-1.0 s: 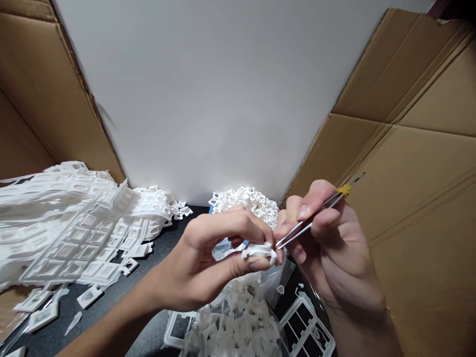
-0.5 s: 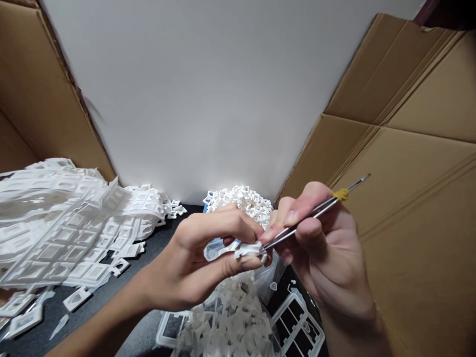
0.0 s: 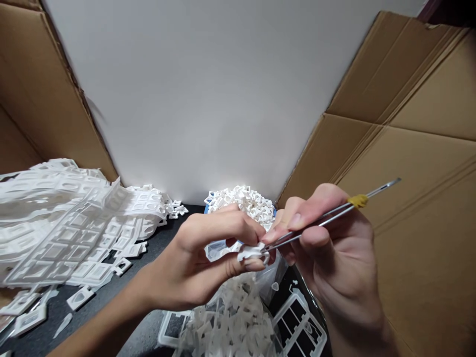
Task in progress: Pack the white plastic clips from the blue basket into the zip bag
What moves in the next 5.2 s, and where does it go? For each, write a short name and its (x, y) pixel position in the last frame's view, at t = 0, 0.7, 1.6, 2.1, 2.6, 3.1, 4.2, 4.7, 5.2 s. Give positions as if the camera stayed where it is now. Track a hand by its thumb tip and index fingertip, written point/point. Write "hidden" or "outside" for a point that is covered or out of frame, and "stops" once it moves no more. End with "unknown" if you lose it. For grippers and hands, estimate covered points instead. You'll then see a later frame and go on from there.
metal tweezers with yellow band: (329, 215) (322, 215) (296, 211) (308, 214) (310, 213) (306, 213) (298, 214) (304, 213) (305, 214)
left hand: (269, 269)/(265, 264) (267, 269)/(265, 265) (268, 270)/(263, 267) (268, 274)/(262, 268) (267, 273)/(260, 269) (267, 274)/(260, 270) (270, 278)/(262, 273) (265, 273)/(264, 268) (267, 273)/(259, 270)
right hand: (311, 233)/(302, 232) (306, 230)/(295, 230) (306, 205)/(296, 227) (306, 219)/(295, 227) (297, 226)/(292, 231) (302, 218)/(296, 228) (304, 206)/(294, 226) (300, 219)/(291, 228) (294, 221)/(289, 227)

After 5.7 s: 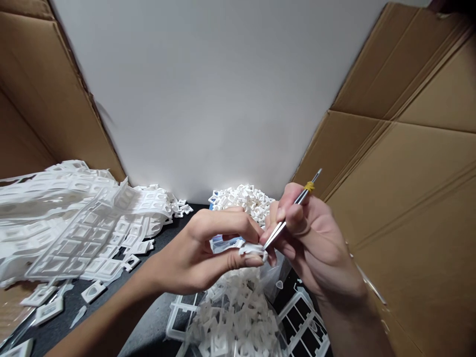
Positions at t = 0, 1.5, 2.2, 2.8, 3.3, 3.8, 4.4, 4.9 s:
metal tweezers with yellow band: (293, 209) (361, 251) (365, 218) (338, 211) (339, 221) (326, 218) (326, 216) (319, 223)
white rectangular plastic clip: (253, 250) (244, 232) (255, 229) (257, 233) (259, 237) (259, 240) (259, 240) (253, 239)
left hand: (269, 266)/(266, 265) (239, 228)/(243, 241) (270, 258)/(263, 222) (271, 258)/(268, 226) (271, 280)/(269, 233) (274, 279)/(270, 240) (272, 277)/(272, 239) (268, 273)/(269, 240)
right hand: (291, 205)/(289, 225) (270, 245)/(297, 236) (300, 216)/(314, 214) (286, 217)/(294, 215) (285, 226)/(294, 226) (278, 226)/(287, 228) (280, 223)/(289, 226) (269, 230)/(277, 232)

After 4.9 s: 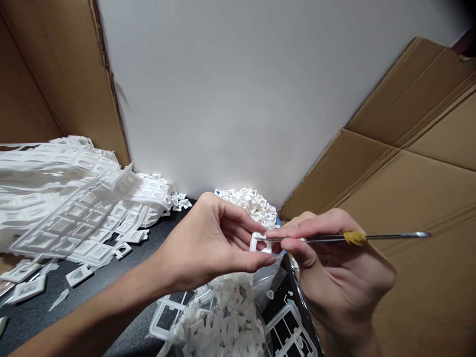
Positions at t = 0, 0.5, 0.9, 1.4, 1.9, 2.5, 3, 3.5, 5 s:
metal tweezers with yellow band: (338, 238) (340, 230) (342, 233) (368, 238) (346, 236) (388, 244) (353, 240) (350, 243) (353, 248)
left hand: (274, 282)/(278, 248) (271, 286)/(277, 245) (270, 285)/(276, 245) (265, 287)/(267, 243) (273, 288)/(274, 245) (272, 298)/(271, 249) (274, 298)/(274, 253) (275, 294)/(275, 253) (273, 289)/(272, 248)
right hand: (282, 238)/(292, 241) (289, 233)/(302, 235) (286, 236)/(298, 238) (318, 238)/(327, 239) (289, 236)/(301, 237) (352, 248)/(350, 244) (291, 240)/(302, 243) (285, 243)/(296, 243) (288, 241)/(302, 240)

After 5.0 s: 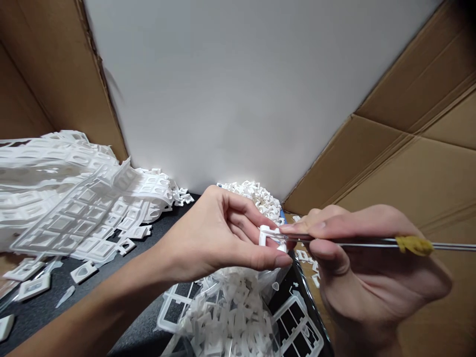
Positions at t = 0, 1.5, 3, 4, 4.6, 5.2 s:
metal tweezers with yellow band: (383, 243) (395, 239) (432, 261) (272, 205) (267, 208) (284, 227)
left hand: (284, 286)/(282, 243) (295, 290)/(285, 239) (286, 269)/(281, 230) (240, 279)/(249, 279) (254, 262)/(248, 266) (260, 220)/(257, 203)
right hand: (301, 236)/(319, 235) (309, 235)/(333, 237) (326, 254)/(338, 248) (266, 203)/(265, 209) (259, 207)/(260, 205) (272, 216)/(267, 215)

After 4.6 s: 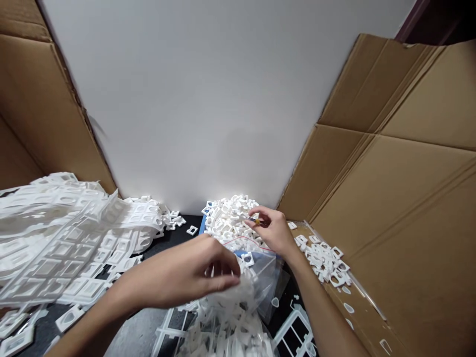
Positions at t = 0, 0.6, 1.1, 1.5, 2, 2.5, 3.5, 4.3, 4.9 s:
metal tweezers with yellow band: (255, 221) (265, 240) (262, 246) (273, 222) (276, 214) (263, 224) (268, 225) (269, 226) (266, 221)
white rectangular plastic clip: hidden hidden hidden hidden (260, 218) (239, 235) hidden hidden hidden
left hand: (238, 282)/(235, 286) (241, 237)/(240, 219) (238, 238)/(246, 236) (234, 273)/(230, 289) (236, 254)/(238, 251) (241, 241)/(233, 254) (237, 239)/(232, 263) (243, 248)/(234, 265) (243, 235)/(240, 241)
right hand: (247, 221)/(248, 219) (253, 231)/(248, 231) (251, 238)/(240, 235) (264, 222)/(261, 220) (258, 215)/(261, 222) (242, 229)/(250, 241) (262, 227)/(268, 226) (253, 231)/(255, 229) (258, 222)/(255, 223)

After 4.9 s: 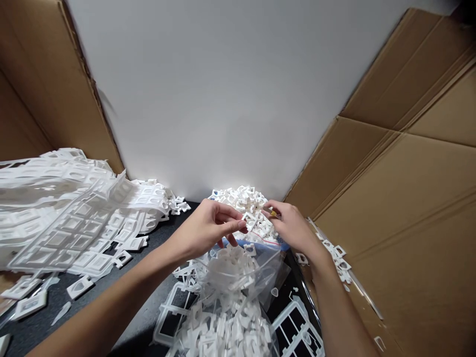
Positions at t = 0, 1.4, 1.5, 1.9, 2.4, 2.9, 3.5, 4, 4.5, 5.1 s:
metal tweezers with yellow band: (272, 213) (271, 214) (267, 214) (275, 205) (259, 223) (272, 212) (263, 223) (286, 233) (292, 227) (264, 209)
left hand: (251, 224)/(247, 230) (256, 237)/(257, 221) (257, 233)/(259, 223) (253, 232)/(248, 239) (232, 247)/(232, 260) (218, 244)/(215, 238) (215, 249)/(199, 251) (217, 240)/(200, 247) (209, 229)/(194, 242) (245, 260)/(264, 230)
right hand: (264, 214)/(261, 215) (250, 219)/(253, 221) (248, 218)/(254, 220) (259, 204)/(263, 212) (260, 228)/(252, 222) (257, 212)/(257, 212) (251, 223)/(246, 221) (278, 239)/(286, 248) (284, 233)/(293, 244) (258, 212)/(255, 197)

